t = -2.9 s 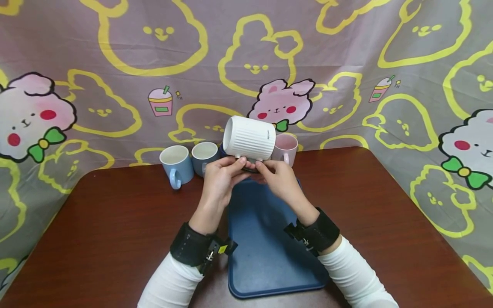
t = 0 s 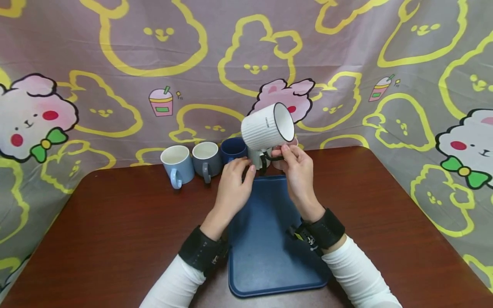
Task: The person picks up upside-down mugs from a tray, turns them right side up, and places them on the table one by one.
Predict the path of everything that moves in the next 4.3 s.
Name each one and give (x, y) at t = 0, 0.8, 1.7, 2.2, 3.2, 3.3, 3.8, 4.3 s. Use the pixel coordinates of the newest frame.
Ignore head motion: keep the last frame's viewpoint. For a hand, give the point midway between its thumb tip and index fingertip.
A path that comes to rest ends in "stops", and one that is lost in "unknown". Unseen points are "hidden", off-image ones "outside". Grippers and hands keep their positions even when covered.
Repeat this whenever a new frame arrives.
white ribbed mug with black rim: (268, 128) (297, 125) (312, 129) (315, 132) (317, 141) (317, 141) (315, 147) (311, 149)
left hand: (243, 163) (243, 176) (232, 187) (224, 191) (208, 200) (207, 201) unknown
right hand: (269, 147) (292, 140) (305, 140) (307, 142) (309, 147) (308, 148) (307, 151) (303, 153)

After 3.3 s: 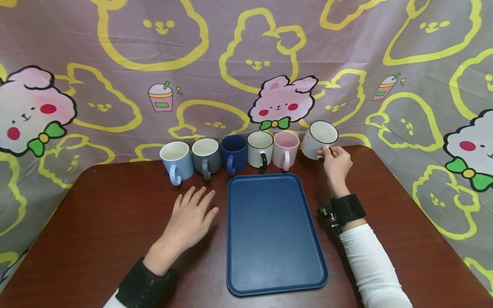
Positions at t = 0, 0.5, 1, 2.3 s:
white ribbed mug with black rim: (319, 140) (317, 146) (313, 148) (310, 149)

